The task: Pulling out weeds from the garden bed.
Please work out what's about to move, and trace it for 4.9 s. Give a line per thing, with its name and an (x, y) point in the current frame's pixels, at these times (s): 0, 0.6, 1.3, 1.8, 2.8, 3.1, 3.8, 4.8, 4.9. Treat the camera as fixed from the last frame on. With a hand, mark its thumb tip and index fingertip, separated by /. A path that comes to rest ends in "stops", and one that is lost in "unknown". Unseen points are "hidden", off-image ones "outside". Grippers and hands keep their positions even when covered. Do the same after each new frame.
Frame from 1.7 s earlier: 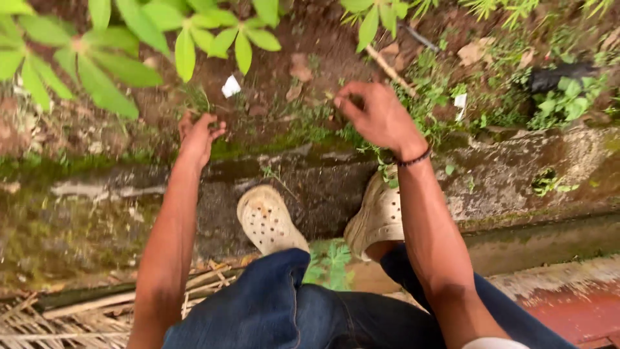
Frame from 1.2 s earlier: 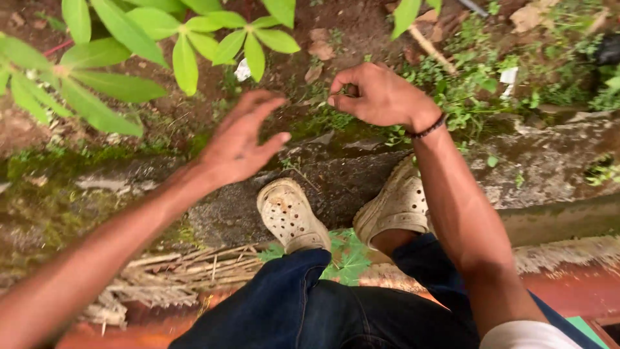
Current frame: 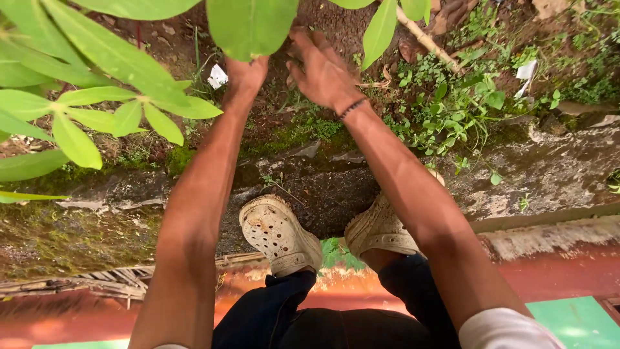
left hand: (260, 41)/(262, 34) (247, 63)/(258, 42) (233, 24)/(249, 16) (255, 43)/(251, 21) (251, 29)/(260, 24) (238, 12)/(253, 9) (237, 31)/(255, 27) (241, 38)/(241, 34) (221, 52)/(220, 44)
right hand: (296, 67)/(291, 32) (304, 74)/(293, 31) (301, 73)/(297, 32) (296, 70)/(306, 49) (287, 89)/(289, 60) (286, 75)/(278, 55) (300, 84)/(288, 47) (351, 76)/(364, 73) (394, 59)/(410, 57)

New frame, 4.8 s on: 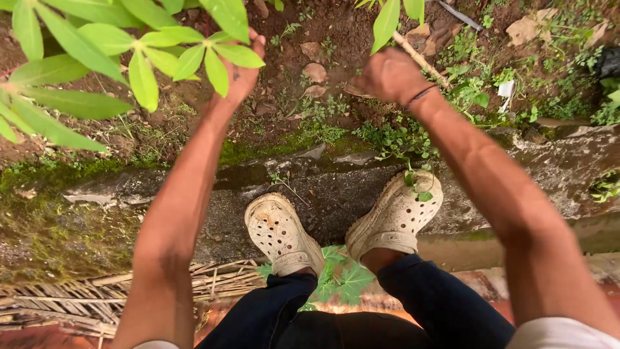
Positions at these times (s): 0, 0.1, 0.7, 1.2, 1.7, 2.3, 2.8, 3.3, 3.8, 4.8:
wooden stick: (419, 59) (419, 59) (419, 59) (419, 59) (419, 59) (390, 80) (344, 67) (344, 63) (343, 60) (334, 73)
feathery weed clump with roots: hidden hidden (215, 122) (215, 122) (216, 111) (217, 114) (215, 120) (215, 114) (214, 109) (219, 116)
left hand: (259, 44)/(259, 41) (239, 55)/(239, 49) (174, 97)/(179, 95) (189, 117)/(192, 115) (222, 134)/(215, 127) (214, 118)/(207, 116) (224, 122)/(213, 117) (227, 130)/(208, 122) (219, 114)/(205, 115) (221, 120)/(211, 122)
right hand: (354, 82)/(366, 80) (392, 66)/(406, 66) (508, 185)/(518, 169) (397, 123)/(410, 91) (414, 106)/(424, 88) (408, 104)/(412, 98) (360, 77)/(365, 72) (375, 69)/(370, 52) (361, 66)/(378, 80) (351, 76)/(361, 80)

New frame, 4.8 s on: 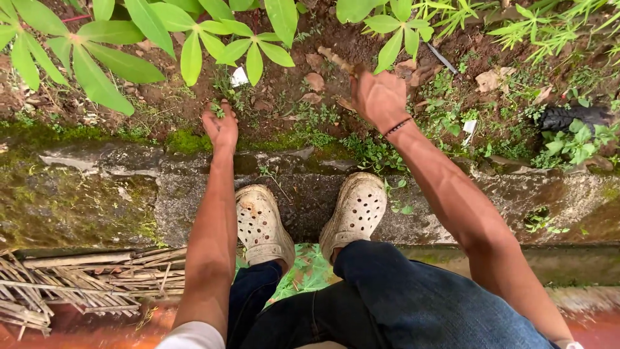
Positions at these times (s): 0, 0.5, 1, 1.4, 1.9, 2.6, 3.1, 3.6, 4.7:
wooden stick: (349, 68) (354, 59) (480, 113) (478, 118) stops
feathery weed clump with roots: (225, 99) (230, 104) (233, 99) (302, 96) (347, 110) (367, 115) (365, 112) (365, 119) (363, 109)
left hand: (227, 102)/(215, 103) (218, 111)/(215, 104) (231, 104)/(232, 105) (295, 112)/(298, 118) (338, 128)/(335, 134) (359, 144)/(360, 122) (346, 136)/(348, 114) (317, 119)/(314, 102) (346, 132)/(347, 117)
right hand: (359, 78)/(366, 83) (377, 68)/(382, 60) (473, 131)/(502, 112) (386, 134)/(379, 135) (350, 154)/(363, 115) (365, 151)/(364, 144) (372, 150)/(373, 136) (403, 134)/(399, 120) (370, 136)/(368, 114)

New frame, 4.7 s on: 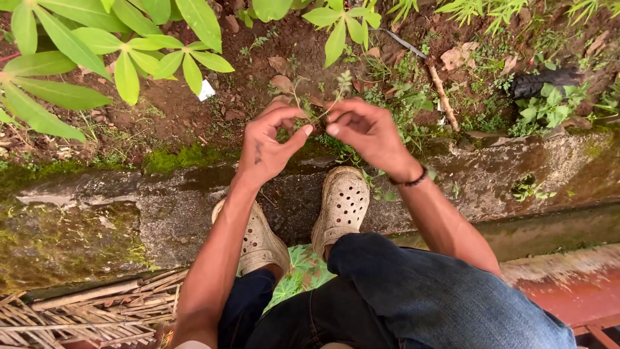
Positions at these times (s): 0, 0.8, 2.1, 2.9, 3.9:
feathery weed clump with roots: (321, 105) (322, 111) (326, 117) (329, 113) (318, 108)
left hand: (309, 130)/(307, 114) (310, 128)/(307, 113) (264, 120)/(268, 112) (316, 132)/(317, 126) (314, 128)/(320, 122)
right hand: (333, 130)/(328, 109) (327, 124)/(326, 123) (324, 134)/(324, 133) (328, 140)/(328, 133) (332, 142)/(327, 137)

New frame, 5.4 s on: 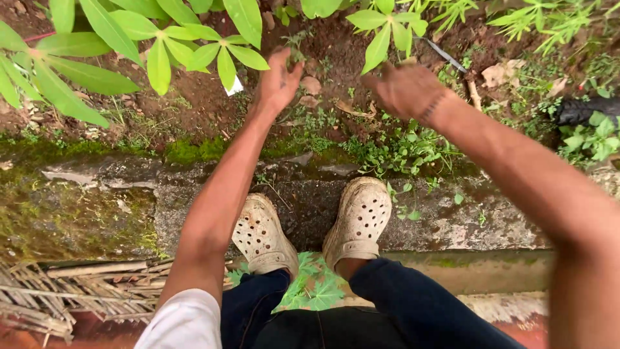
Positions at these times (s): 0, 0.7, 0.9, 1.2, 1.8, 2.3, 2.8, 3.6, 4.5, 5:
feathery weed clump with roots: (294, 47) (311, 37) (312, 41) (320, 37) (333, 38) (318, 36) stops
left hand: (298, 65)/(299, 56) (308, 49)/(305, 35) (309, 52)/(306, 51) (311, 47)/(311, 34) (313, 43)/(314, 44) (299, 62)/(308, 44) (315, 64)/(313, 63) (320, 49)/(320, 43) (311, 51)/(313, 43) (309, 59)/(305, 43)
right hand: (380, 90)/(375, 80) (330, 53)/(316, 43) (336, 66)/(322, 41) (338, 78)/(333, 38) (323, 74)/(329, 49) (331, 73)/(329, 52) (331, 74)/(342, 39) (332, 81)/(343, 30) (327, 87)/(334, 32) (325, 89)/(331, 31)

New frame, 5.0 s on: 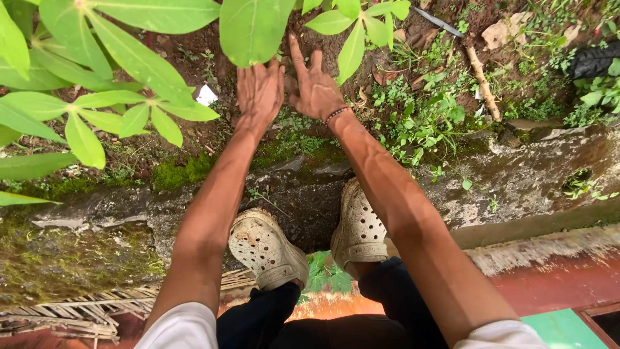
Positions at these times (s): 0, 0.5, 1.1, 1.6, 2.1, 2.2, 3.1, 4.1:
leafy green weed bunch: (417, 129) (417, 129) (417, 129) (417, 129) (417, 129) (393, 154) (415, 227) (411, 133)
left hand: (276, 68)/(269, 50) (274, 75)/(265, 42) (271, 105)/(266, 95) (253, 143)/(259, 131) (120, 242)/(128, 223) (117, 253)/(119, 235) (339, 282)/(335, 263) (383, 120)/(379, 136)
right hand: (299, 99)/(295, 35) (298, 102)/(298, 42) (521, 179)/(528, 161) (509, 185)/(510, 172) (385, 167)/(424, 118) (383, 167)/(408, 127) outside (455, 145)/(465, 123)

